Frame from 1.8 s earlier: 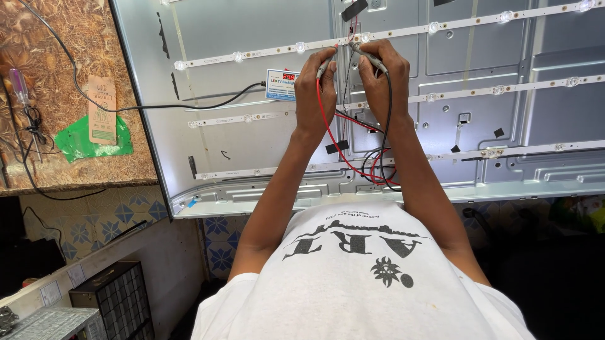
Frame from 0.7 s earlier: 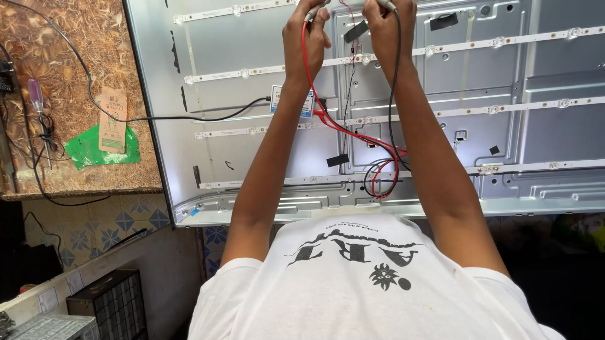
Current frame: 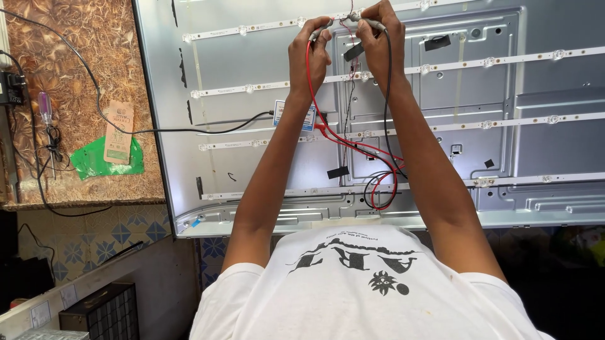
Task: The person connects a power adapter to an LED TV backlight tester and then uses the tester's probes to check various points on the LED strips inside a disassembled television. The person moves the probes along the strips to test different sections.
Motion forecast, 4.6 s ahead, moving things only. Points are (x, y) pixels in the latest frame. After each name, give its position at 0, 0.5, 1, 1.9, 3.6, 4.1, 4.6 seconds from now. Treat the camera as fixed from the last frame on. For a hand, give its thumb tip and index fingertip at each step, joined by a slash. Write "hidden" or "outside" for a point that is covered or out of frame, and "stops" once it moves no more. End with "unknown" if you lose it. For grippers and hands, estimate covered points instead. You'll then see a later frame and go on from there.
grey test probe with red tip and red lead: (317, 33) (318, 31) (320, 31) (324, 33) outside outside outside
left hand: (326, 32)/(330, 21) (326, 31)/(331, 20) (327, 31)/(333, 20) (330, 34)/(336, 20) outside outside outside

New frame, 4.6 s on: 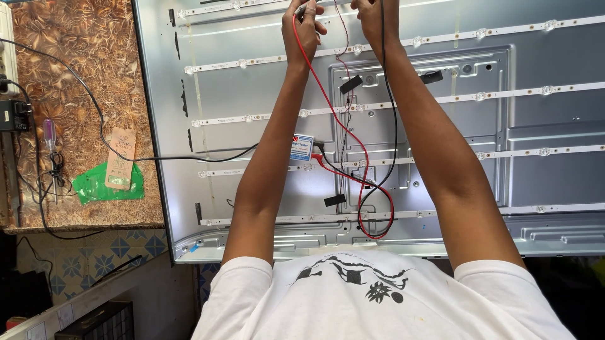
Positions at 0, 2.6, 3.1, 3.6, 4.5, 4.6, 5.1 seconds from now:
grey test probe with red tip and red lead: (301, 9) hidden hidden (257, 191) (463, 263) (469, 257) (471, 245)
grey test probe with black tip and black lead: hidden hidden hidden (562, 225) (563, 291) (556, 278) (543, 265)

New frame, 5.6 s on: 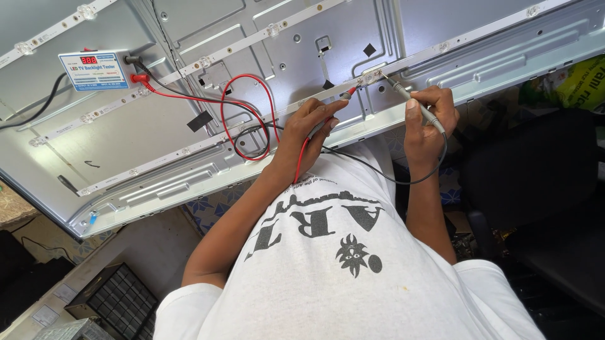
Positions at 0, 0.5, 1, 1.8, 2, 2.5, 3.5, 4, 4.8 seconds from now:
grey test probe with red tip and red lead: (333, 110) (332, 108) (330, 107) (344, 83) (346, 83) (352, 85) (346, 81) (234, 127) (253, 150)
grey test probe with black tip and black lead: (418, 105) (418, 103) (416, 112) (382, 119) (382, 119) (383, 120) (384, 121) (358, 125) (339, 134)
left hand: (332, 119)/(345, 102) (330, 118)/(345, 100) (329, 115)/(343, 97) (359, 86)/(369, 78) (363, 86)/(372, 78) (369, 89)/(377, 78) (359, 83)/(370, 73) (235, 130)/(247, 113) (258, 151)/(263, 134)
right hand: (413, 98)/(411, 97) (415, 96)/(412, 97) (415, 106)/(411, 102) (378, 118)/(379, 114) (377, 119)/(379, 114) (377, 118)/(378, 114) (380, 116)/(378, 112) (353, 122)/(352, 119) (334, 129)/(335, 127)

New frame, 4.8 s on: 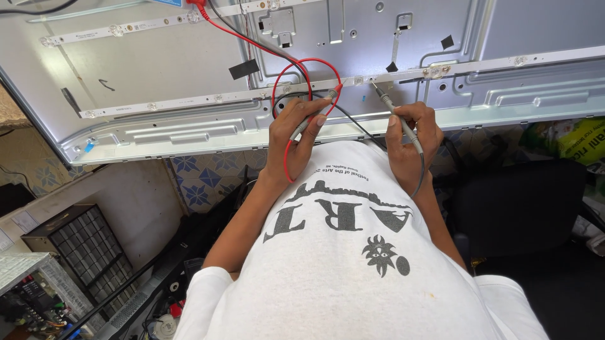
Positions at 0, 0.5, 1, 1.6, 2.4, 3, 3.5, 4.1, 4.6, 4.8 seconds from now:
grey test probe with red tip and red lead: (317, 111) (354, 103) (373, 105) (437, 118) (402, 123) (366, 150) (389, 127) stops
grey test probe with black tip and black lead: (401, 121) (368, 143) (351, 104) (352, 120) (317, 111) (315, 95) (318, 108) (318, 113) stops
left hand: (323, 115)/(333, 97) (346, 130)/(367, 110) (351, 132)/(377, 121) (349, 129)/(383, 111) (322, 105)/(311, 107) (323, 95)/(305, 100) (325, 107)/(317, 112) (325, 111)/(317, 117) stops
right hand: (398, 114)/(397, 113) (364, 136)/(359, 127) (389, 125)/(369, 108) (423, 113)/(432, 105) (395, 109)/(400, 110) (350, 146)/(351, 137) (382, 115)/(387, 114) stops

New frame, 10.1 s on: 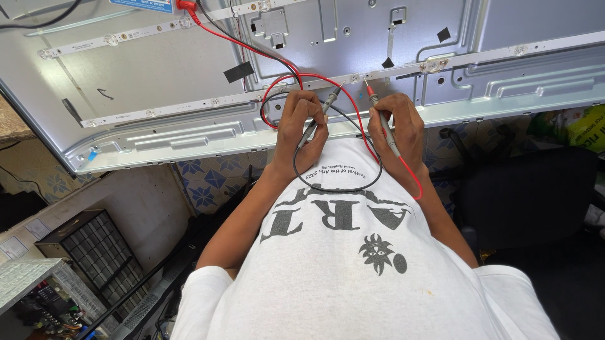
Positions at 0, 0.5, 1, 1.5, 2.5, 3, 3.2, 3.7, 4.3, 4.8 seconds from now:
grey test probe with red tip and red lead: (383, 121) (383, 119) (382, 119) (382, 119) (379, 121) (379, 121) (383, 121) (388, 123) (434, 109) (434, 110)
right hand: (375, 108)/(374, 110) (375, 108)/(374, 111) (375, 108)/(374, 111) (374, 109)/(373, 111) (373, 110)/(372, 113) (372, 109)/(371, 113) (377, 109)/(377, 112) (380, 110)/(382, 112) (428, 92)/(431, 96) (429, 94)/(430, 97)

